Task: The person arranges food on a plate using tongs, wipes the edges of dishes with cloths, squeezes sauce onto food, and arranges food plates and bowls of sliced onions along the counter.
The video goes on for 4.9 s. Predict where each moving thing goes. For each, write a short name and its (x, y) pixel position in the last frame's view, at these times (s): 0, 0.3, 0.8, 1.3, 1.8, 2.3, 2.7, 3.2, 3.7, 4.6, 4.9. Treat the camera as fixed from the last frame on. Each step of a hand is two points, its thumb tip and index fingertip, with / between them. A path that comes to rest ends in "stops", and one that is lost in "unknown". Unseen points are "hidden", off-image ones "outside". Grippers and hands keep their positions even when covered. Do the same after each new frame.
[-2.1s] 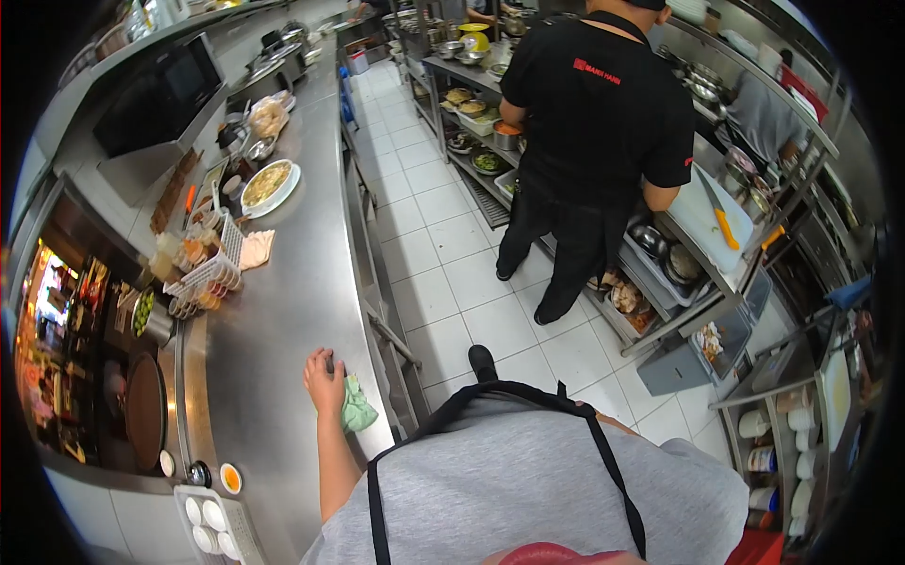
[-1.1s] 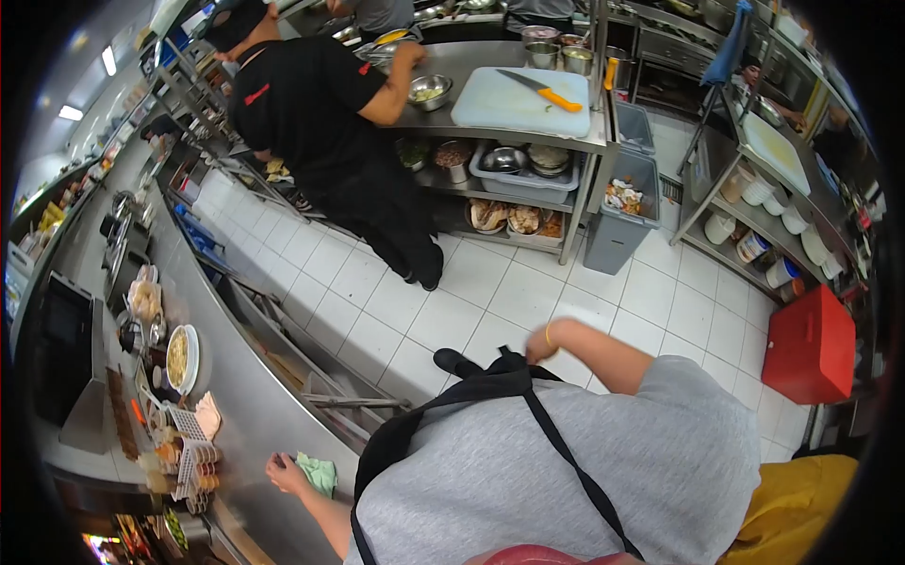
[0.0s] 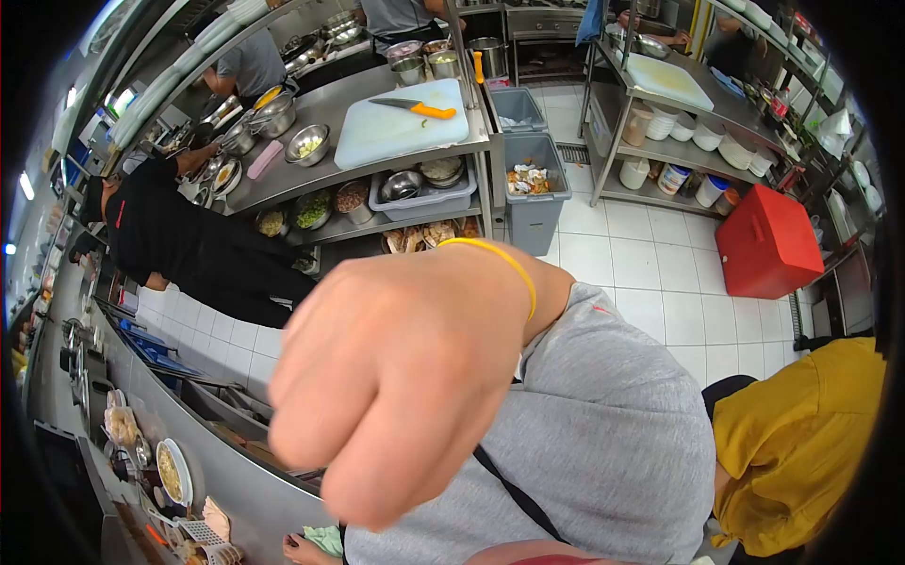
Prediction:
left hand: (292, 535)/(287, 538) (291, 536)/(286, 538) (294, 538)/(288, 540) (293, 535)/(289, 536) (298, 536)/(295, 537) (298, 536)/(294, 536) (298, 535)/(294, 536) (295, 537)/(290, 538) (277, 536)/(274, 538) (243, 547)/(244, 551) (171, 479)/(167, 482)
right hand: (415, 531)/(404, 461) (354, 525)/(385, 487) (282, 380)/(330, 370) (494, 361)/(500, 358) (444, 372)/(448, 368) (468, 353)/(470, 348) (462, 368)/(463, 361) (450, 363)/(452, 358) (420, 367)/(425, 362) (250, 362)/(254, 359) (291, 327)/(295, 326)

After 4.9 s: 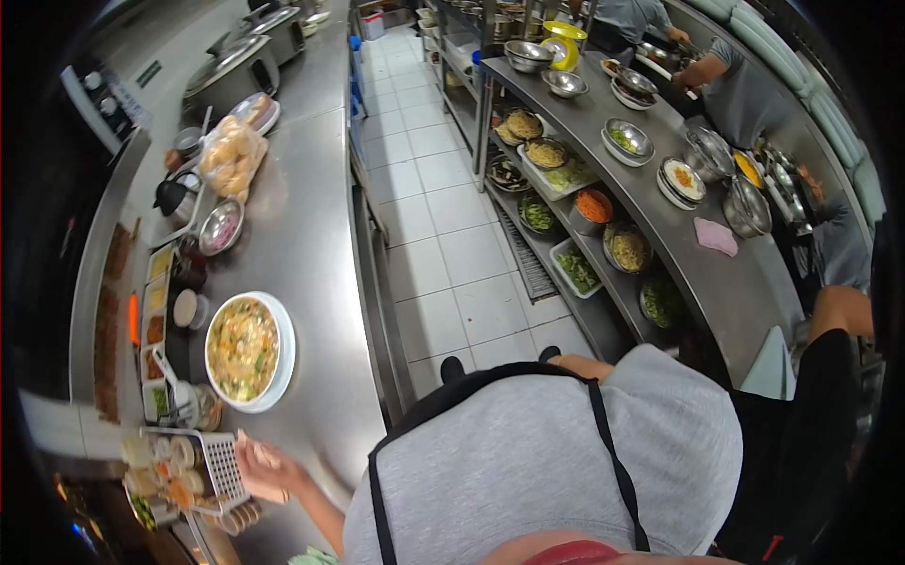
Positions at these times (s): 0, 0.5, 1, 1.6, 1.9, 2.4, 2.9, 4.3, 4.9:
square white plate of stir-fry: (612, 66) (612, 66) (612, 66) (612, 66) (612, 66) (614, 67) (613, 35) (324, 210) (329, 340)
large golden fried piece: hidden hidden hidden hidden hidden hidden (615, 31) (296, 210) (298, 324)
left hand: (261, 445)/(246, 442) (425, 200)/(427, 192) (437, 118)/(438, 117) (462, 80)/(463, 80) (468, 88)/(469, 89) (478, 84)/(478, 85) (509, 42)/(514, 44) (490, 77)/(490, 83) (459, 142)/(457, 150)
right hand: (548, 379)/(549, 377) (509, 288)/(515, 292) (518, 111)/(517, 116) (598, 56)/(597, 57) (601, 65)/(601, 70) (608, 69)/(607, 69) (609, 43)/(607, 42) (335, 170)/(342, 183) (331, 281)/(341, 297)

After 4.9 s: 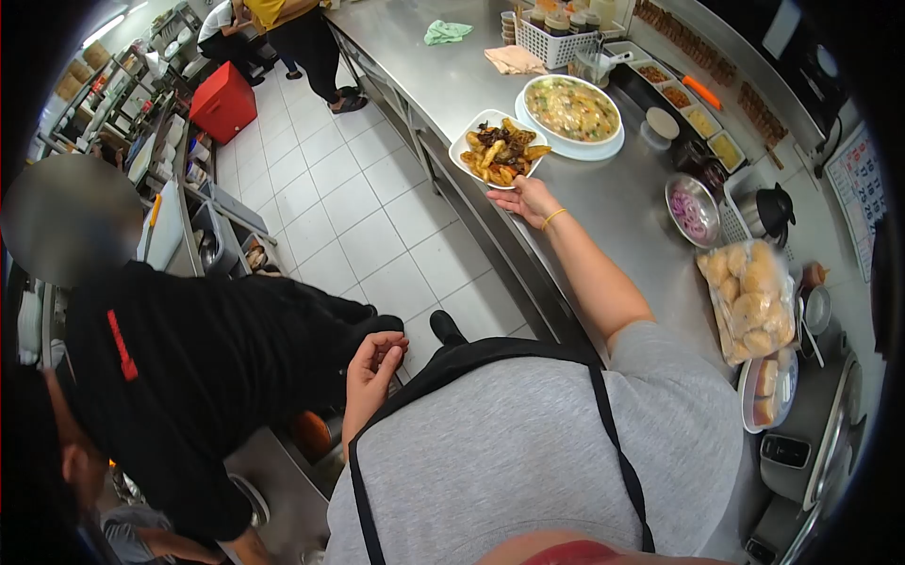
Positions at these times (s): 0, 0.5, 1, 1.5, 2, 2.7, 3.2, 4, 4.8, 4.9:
square white plate of stir-fry: (498, 150) (484, 83) stops
metal tongs: hidden hidden (601, 45) (576, 4) (522, 42) (504, 58) (506, 50) (505, 32) (479, 43) (482, 44)
large golden fried piece: (536, 151) (515, 84) (515, 84) (515, 84) (515, 84) (515, 84) (505, 69) (478, 41) (444, 37) (445, 36)
left hand: (398, 349)/(401, 338) (353, 207)/(357, 203) (353, 208)/(352, 209) (348, 211)/(346, 214) (366, 135)/(367, 137) (389, 131)/(390, 135) (367, 158)/(368, 159) (377, 147)/(377, 148) stops
right hand: (512, 179)/(499, 177) (487, 87)/(493, 109) (595, 47)/(610, 59) outside/(594, 0) (513, 40)/(531, 43) (496, 65)/(503, 56) (498, 53)/(507, 49) (498, 37)/(507, 31) (468, 49)/(476, 44) (471, 50)/(480, 44)

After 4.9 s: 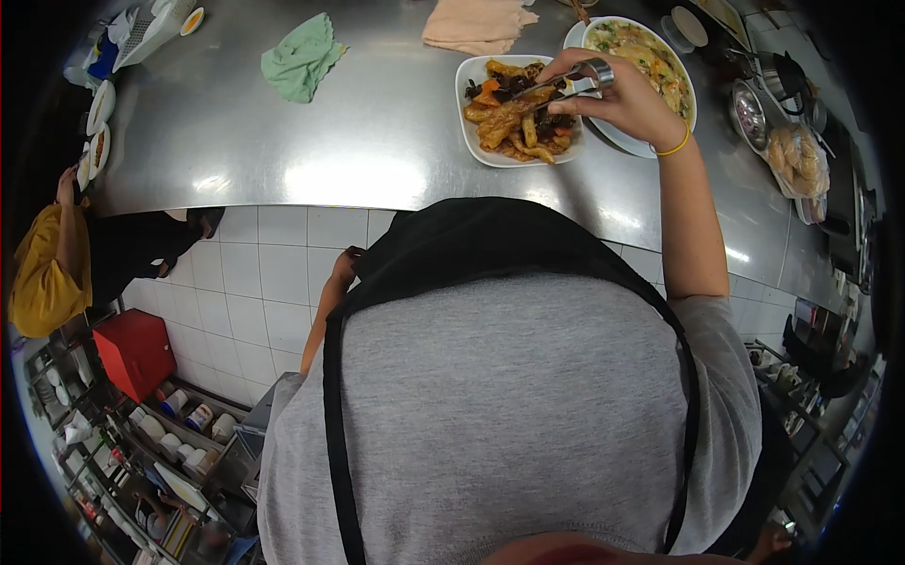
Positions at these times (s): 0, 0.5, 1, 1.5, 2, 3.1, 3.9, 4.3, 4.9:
metal tongs: (566, 85) (545, 43) (611, 45) (595, 36) (560, 39) (509, 33) (553, 27) (530, 39) (613, 100)
right hand: (557, 110)/(551, 81) (544, 59)/(544, 42) (605, 50)/(603, 31) (585, 49)/(583, 27) (549, 53)/(550, 40) (502, 43)/(499, 34) (556, 18)/(554, 22) (521, 37)/(531, 36) (596, 115)/(603, 93)

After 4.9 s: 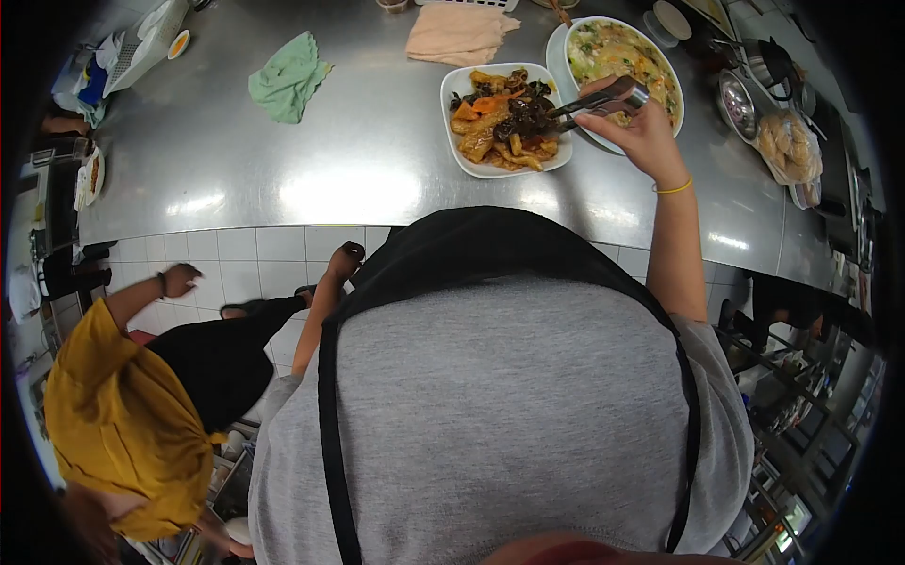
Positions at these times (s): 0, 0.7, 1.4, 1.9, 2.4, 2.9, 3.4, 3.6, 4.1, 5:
metal tongs: (597, 105) (581, 121) (604, 118) (621, 116) (591, 100) (593, 141) (623, 123) (609, 75) (557, 55) (548, 42)
right hand: (580, 121)/(586, 99) (563, 137)/(569, 117) (585, 131)/(590, 112) (601, 126)/(605, 106) (575, 118)/(578, 95) (574, 156)/(579, 132) (604, 135)/(613, 112) (595, 85)/(602, 69) (546, 63)/(552, 50) (532, 53)/(535, 40)

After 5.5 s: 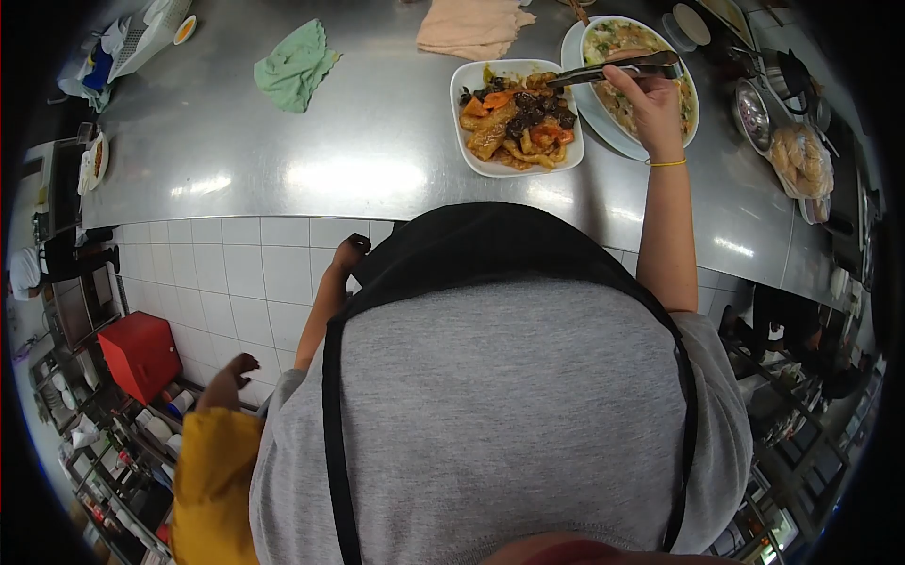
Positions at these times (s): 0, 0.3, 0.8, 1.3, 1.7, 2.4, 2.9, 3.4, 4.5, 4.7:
metal tongs: (617, 69) (602, 60) (571, 49) (543, 31) (529, 43) (597, 54) (533, 51) (574, 49) (609, 52) (594, 54)
right hand: (609, 71)/(607, 61) (591, 66)/(591, 57) (555, 63)/(556, 51) (540, 29)/(549, 22) (514, 55)/(522, 46) (592, 62)/(592, 51) (520, 65)/(531, 48) (558, 59)/(563, 49) (595, 61)/(596, 48) (577, 67)/(582, 51)

